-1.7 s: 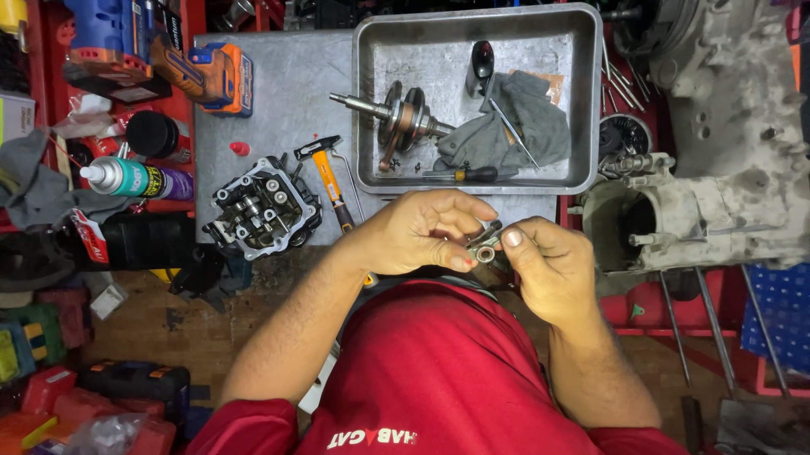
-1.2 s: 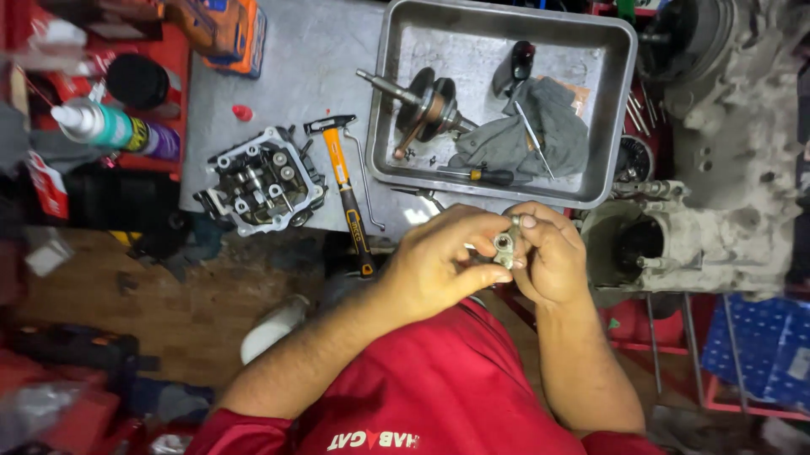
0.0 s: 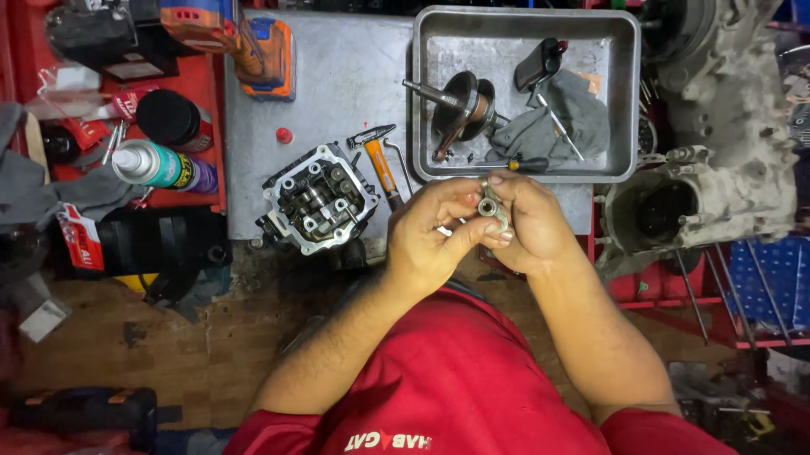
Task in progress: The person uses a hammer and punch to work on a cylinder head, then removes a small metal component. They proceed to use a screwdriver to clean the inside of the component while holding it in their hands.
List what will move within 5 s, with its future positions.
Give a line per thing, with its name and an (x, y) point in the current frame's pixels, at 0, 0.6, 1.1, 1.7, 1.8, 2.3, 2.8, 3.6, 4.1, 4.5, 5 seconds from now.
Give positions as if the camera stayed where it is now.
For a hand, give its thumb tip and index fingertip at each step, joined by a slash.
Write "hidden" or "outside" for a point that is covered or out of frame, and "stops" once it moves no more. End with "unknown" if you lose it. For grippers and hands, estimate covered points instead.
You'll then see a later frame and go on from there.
small metal rocker arm: (491, 207) (493, 184) (449, 174) (438, 173) (439, 176) (468, 179) (491, 181) (484, 180) (476, 181) (464, 190) (469, 186)
left hand: (487, 222)/(475, 183) (490, 208)/(470, 163) (430, 150)/(456, 140) (417, 149)/(447, 157) (406, 149)/(443, 157) (420, 160)/(453, 156) (441, 162)/(463, 153) (437, 160)/(469, 152) (423, 162)/(462, 155) (448, 183)/(467, 170) (454, 181)/(469, 172)
right hand: (493, 182)/(483, 187) (495, 166)/(474, 178) (458, 160)/(447, 145) (432, 184)/(447, 180) (436, 188)/(449, 185) (474, 188)/(472, 193) (506, 183)/(481, 195) (499, 189)/(486, 194) (476, 196)/(487, 203) (464, 190)/(477, 191) (469, 188)/(483, 189)

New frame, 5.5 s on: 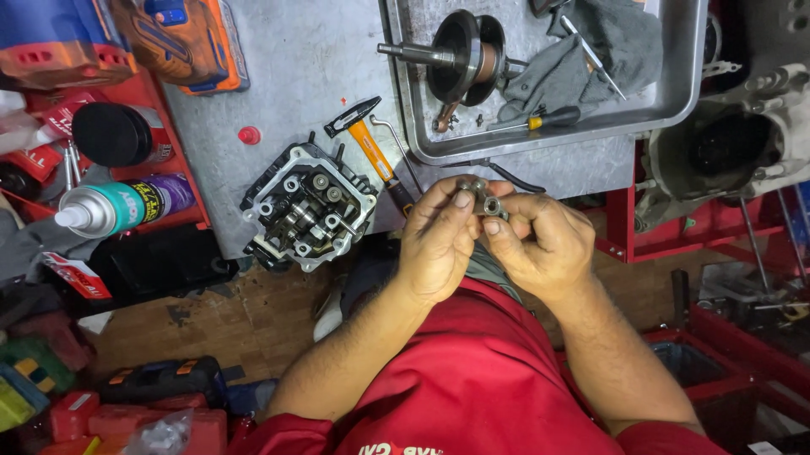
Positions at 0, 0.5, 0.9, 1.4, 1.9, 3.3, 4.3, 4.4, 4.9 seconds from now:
small metal rocker arm: (485, 201) (473, 201) (452, 198) (443, 211) (442, 203) (470, 189) (485, 208) (482, 208) (490, 214)
screwdriver with yellow and dark grey handle: (529, 124) (529, 124) (529, 124) (529, 124) (529, 124) (540, 108) (695, 204) (692, 212) (688, 208)
left hand: (467, 195)/(480, 177) (453, 189)/(475, 174) (434, 189)/(454, 179) (429, 203)/(439, 197) (424, 194)/(440, 190) (458, 185)/(464, 184) (468, 204)/(482, 192) (468, 204)/(482, 191) (472, 207)/(488, 197)
right hand: (492, 216)/(503, 207) (484, 225)/(500, 207) (509, 203)/(514, 174) (465, 195)/(457, 191) (475, 179)/(466, 172) (552, 98)/(534, 84) (590, 215)/(629, 199) (579, 215)/(628, 204) (585, 204)/(588, 200)

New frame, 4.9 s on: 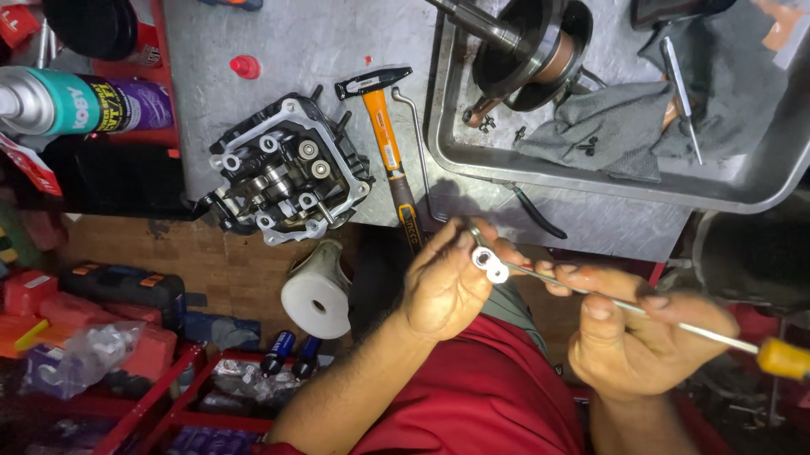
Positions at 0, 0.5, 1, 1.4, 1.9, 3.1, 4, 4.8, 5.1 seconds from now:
small metal rocker arm: (486, 258) (513, 279) (519, 277) (519, 267) (526, 257) (530, 268) (530, 272) (530, 277) (524, 286)
screwdriver with yellow and dark grey handle: (734, 343) (734, 439) outside outside outside outside (700, 444) outside outside
left hand: (468, 242)/(491, 236) (499, 271)/(519, 260) (503, 267)/(525, 255) (498, 253)/(521, 241) (512, 251)/(532, 238) (519, 262)/(536, 251) (521, 266)/(533, 255) (525, 274)/(539, 264) (513, 279)/(531, 266)
right hand: (605, 292)/(612, 289) (578, 321)/(640, 359) (605, 361)/(658, 383) (595, 350)/(636, 366) (582, 338)/(603, 340) (575, 341)/(585, 339) (579, 347)/(579, 331) (583, 347)/(578, 348) (593, 373)/(590, 365)

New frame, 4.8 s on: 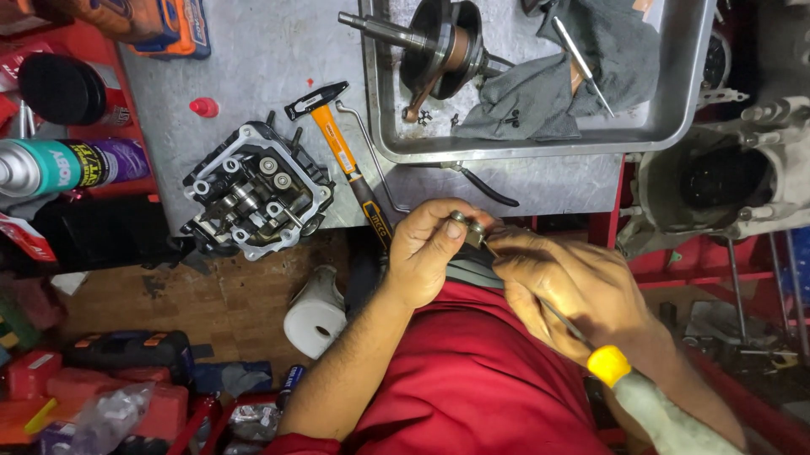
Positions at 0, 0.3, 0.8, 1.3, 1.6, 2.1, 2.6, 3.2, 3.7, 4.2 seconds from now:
small metal rocker arm: (468, 229) (464, 237) (462, 243) (460, 241) (450, 242) (442, 224) (449, 219) (465, 224) (471, 226) (458, 223)
screwdriver with yellow and dark grey handle: (600, 356) (639, 352) (677, 391) (633, 398) (656, 392) (655, 379) (648, 366) (615, 364) (627, 332) (632, 336)
left hand: (461, 226)/(475, 217) (452, 231)/(468, 220) (443, 238)/(461, 224) (445, 236)/(462, 222) (439, 242)/(454, 223) (431, 223)/(443, 205) (435, 217)/(449, 203) (451, 220)/(467, 206) (459, 223)/(475, 209) (445, 219)/(462, 208)
right hand: (511, 270)/(502, 267) (515, 283)/(513, 278) (517, 303)/(535, 295) (511, 306)/(524, 301) (524, 313)/(545, 313) (515, 290)/(532, 291) (507, 277)/(526, 277) (504, 272)/(508, 269) (515, 265)/(512, 258) (517, 269)/(513, 257)

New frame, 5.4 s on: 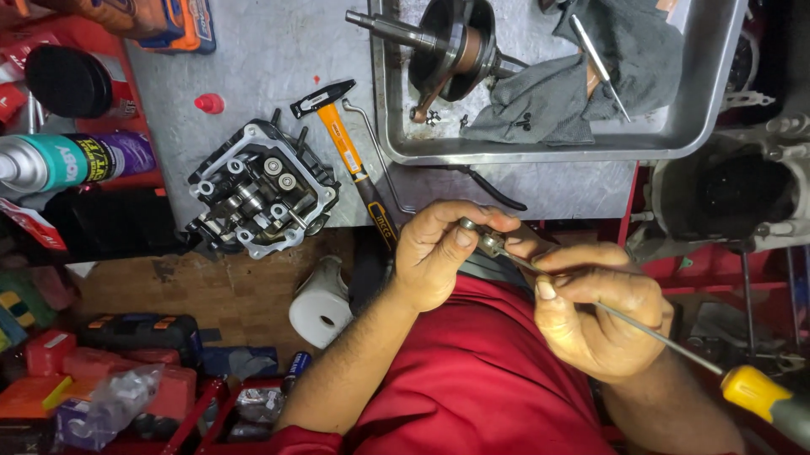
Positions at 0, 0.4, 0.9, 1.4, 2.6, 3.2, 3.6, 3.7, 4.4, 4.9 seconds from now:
small metal rocker arm: (485, 239) (486, 236) (486, 228) (485, 234) (483, 245) (483, 242) (475, 243) (467, 238) (457, 219) (466, 215)
screwdriver with yellow and dark grey handle: (709, 367) (703, 368) (699, 361) (711, 383) (692, 415) (706, 419) (704, 427) (692, 430) (662, 411) (633, 362)
left hand: (471, 234)/(486, 221) (472, 231)/(486, 218) (473, 219)/(486, 207) (475, 228)/(491, 217) (471, 240)/(487, 227) (470, 234)/(486, 222) (456, 238)/(476, 221) (455, 234)/(471, 217) (445, 214)/(460, 201) (454, 207)/(471, 198)
right hand: (540, 293)/(557, 292) (534, 286)/(551, 295) (539, 279)/(552, 288) (539, 292)/(557, 297) (533, 309)/(551, 309) (536, 314)/(555, 316) (557, 332)/(590, 338) (544, 323)/(579, 334) (518, 290)/(542, 296) (519, 254)/(519, 262)

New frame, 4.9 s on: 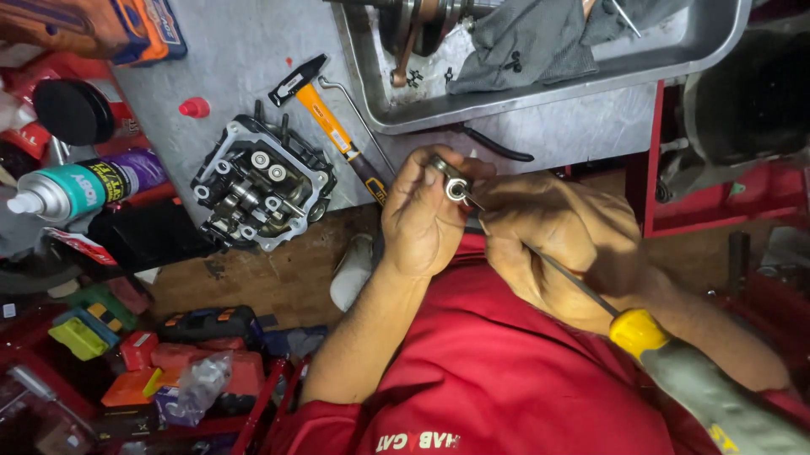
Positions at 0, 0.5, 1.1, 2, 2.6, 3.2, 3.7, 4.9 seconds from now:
small metal rocker arm: (451, 181) (453, 190) (456, 205) (454, 198) (453, 194) (454, 195) (455, 199) (457, 209)
screwdriver with yellow and dark grey handle: (625, 321) (629, 331) (654, 360) (640, 361) (631, 342) (635, 340) (628, 345) (607, 354)
left hand: (435, 174)/(455, 161) (439, 186)/(457, 171) (440, 202)/(459, 184) (440, 197)/(458, 178) (439, 192)/(457, 174) (441, 192)/(459, 175) (443, 196)/(460, 179) (440, 207)/(461, 189)
right hand: (492, 218)/(495, 226) (496, 236)/(500, 238) (503, 260)/(508, 262) (500, 248)/(508, 254) (497, 244)/(503, 249) (498, 247)/(504, 249) (500, 249)/(504, 254) (490, 259)/(495, 265)

